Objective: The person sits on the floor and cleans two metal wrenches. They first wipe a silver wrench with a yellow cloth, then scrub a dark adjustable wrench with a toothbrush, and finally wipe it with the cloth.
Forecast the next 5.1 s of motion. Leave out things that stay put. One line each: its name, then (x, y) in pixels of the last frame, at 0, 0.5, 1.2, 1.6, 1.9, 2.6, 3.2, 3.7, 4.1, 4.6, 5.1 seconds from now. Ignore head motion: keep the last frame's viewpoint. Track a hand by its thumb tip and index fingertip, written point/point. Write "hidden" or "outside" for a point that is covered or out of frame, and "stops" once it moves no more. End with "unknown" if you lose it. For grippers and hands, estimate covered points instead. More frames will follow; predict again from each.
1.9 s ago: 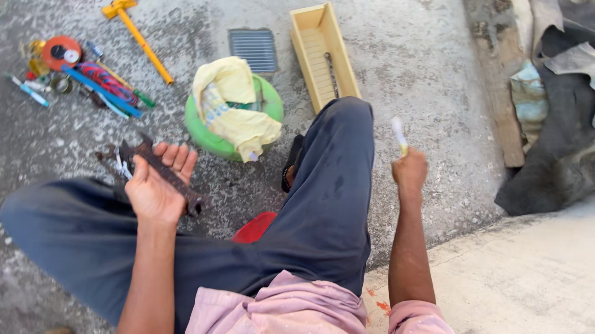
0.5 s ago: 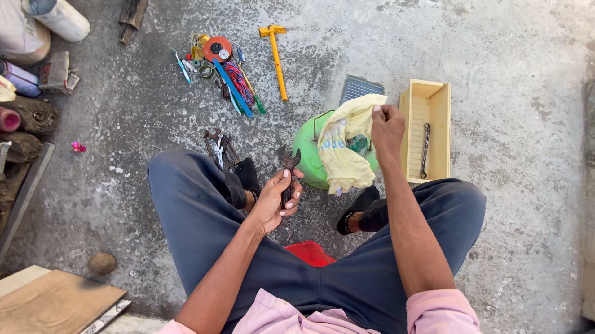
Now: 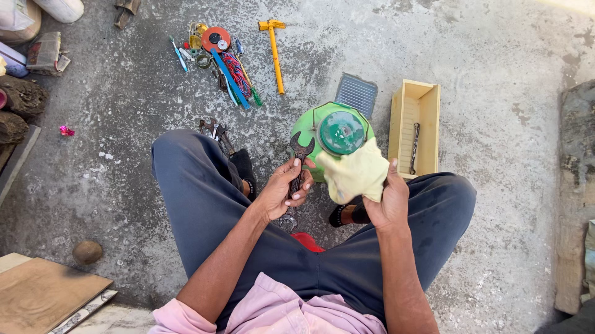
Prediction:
dark rusty open-end wrench: (296, 181) (299, 187) (327, 187) (336, 190) (355, 194) (343, 176) (344, 175) (352, 179) (346, 181) (340, 173) (342, 175)
pale yellow cloth: (355, 173) (360, 189) (319, 202) (339, 190) (357, 186) (320, 188) (326, 185) (343, 182) (336, 188) (324, 191) (328, 193)
left hand: (298, 159)/(312, 167) (304, 164)/(314, 176) (333, 185)/(331, 182) (338, 199)/(336, 190) (326, 202)/(329, 211) (321, 197)/(326, 200) (322, 197)/(326, 201) (331, 204)/(334, 205) (325, 202)/(329, 202) (318, 198)/(322, 196) (320, 202)/(325, 195)
right hand: (392, 158)/(372, 149) (407, 190)/(397, 170) (340, 188)/(337, 180) (344, 188)/(336, 178) (379, 179)/(367, 167) (324, 190)/(326, 184) (326, 191)/(326, 185) (364, 175)/(357, 167) (351, 180)/(340, 173) (324, 194)/(320, 187) (327, 193)/(322, 186)

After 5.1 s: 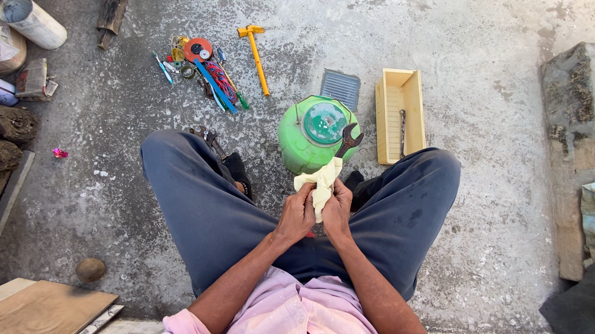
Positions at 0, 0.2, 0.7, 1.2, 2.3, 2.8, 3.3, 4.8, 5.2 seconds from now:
dark rusty open-end wrench: (333, 165) (336, 166) (335, 176) (338, 174) (336, 180) (340, 184) (335, 182) (326, 175) (330, 184)
pale yellow cloth: (321, 183) (324, 182) (355, 151) (353, 163) (354, 173) (360, 170) (356, 165) (369, 166) (355, 174)
left hand: (314, 192)/(319, 186) (316, 194)/(320, 189) (317, 194)/(320, 199) (316, 194)/(320, 199) (317, 197)/(319, 200) (322, 200)/(323, 200) (319, 199)/(320, 200) (310, 193)/(316, 197) (311, 191)/(321, 211)
right hand: (320, 184)/(316, 178) (327, 179)/(322, 177) (369, 143)/(360, 136) (369, 152)/(366, 142) (354, 150)/(353, 147) (375, 145)/(367, 145) (362, 151)/(359, 146) (390, 151)/(381, 138) (369, 163)/(352, 153)

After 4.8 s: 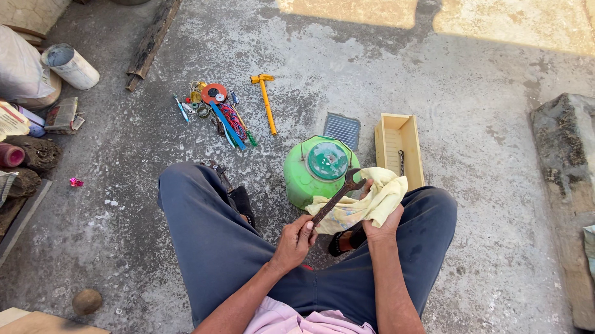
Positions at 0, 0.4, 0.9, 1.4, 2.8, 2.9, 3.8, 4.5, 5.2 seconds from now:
dark rusty open-end wrench: (329, 206) (333, 215) (332, 210) (336, 210) (334, 189) (330, 195) (291, 199) (281, 194) (273, 196)
pale yellow cloth: (370, 199) (357, 206) (358, 202) (347, 206) (321, 222) (322, 226) (306, 239) (308, 232) (325, 220)
left hand: (314, 223)/(319, 227) (315, 221)/(324, 241) (324, 227)/(321, 238) (320, 229)/(315, 229) (300, 207)/(303, 212) (292, 187)/(299, 195) (280, 175)/(288, 177) (265, 170)/(274, 171) (255, 170)/(262, 184)
right hand: (390, 186)/(381, 174) (370, 196)/(354, 186) (372, 191)/(355, 180) (363, 184)/(355, 182) (332, 199)/(320, 203) (330, 203)/(320, 205) (309, 208)/(298, 219) (302, 220)/(299, 223) (331, 206)/(320, 212)

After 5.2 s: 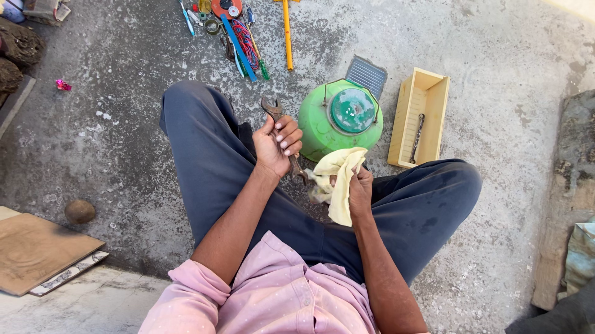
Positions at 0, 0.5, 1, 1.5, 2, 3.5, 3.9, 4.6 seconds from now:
dark rusty open-end wrench: (286, 145) (297, 147) (306, 145) (312, 139) (338, 154) (354, 144) (361, 146) (343, 156)
pale yellow cloth: (339, 179) (312, 193) (316, 189) (336, 185) (348, 155) (336, 153) (350, 147) (335, 160)
left hand: (269, 111)/(277, 129) (273, 118)/(300, 134) (291, 121)/(318, 122) (317, 138)/(325, 146) (336, 162)/(334, 176) (339, 165)/(338, 181) (347, 169)/(344, 180) (309, 134)/(317, 151)
right hand: (349, 165)/(335, 169) (311, 171)/(307, 177) (309, 180)/(309, 172) (342, 165)/(337, 158) (342, 152)/(336, 145) (351, 150)/(341, 144) (375, 142)/(360, 140) (339, 158)/(334, 151)

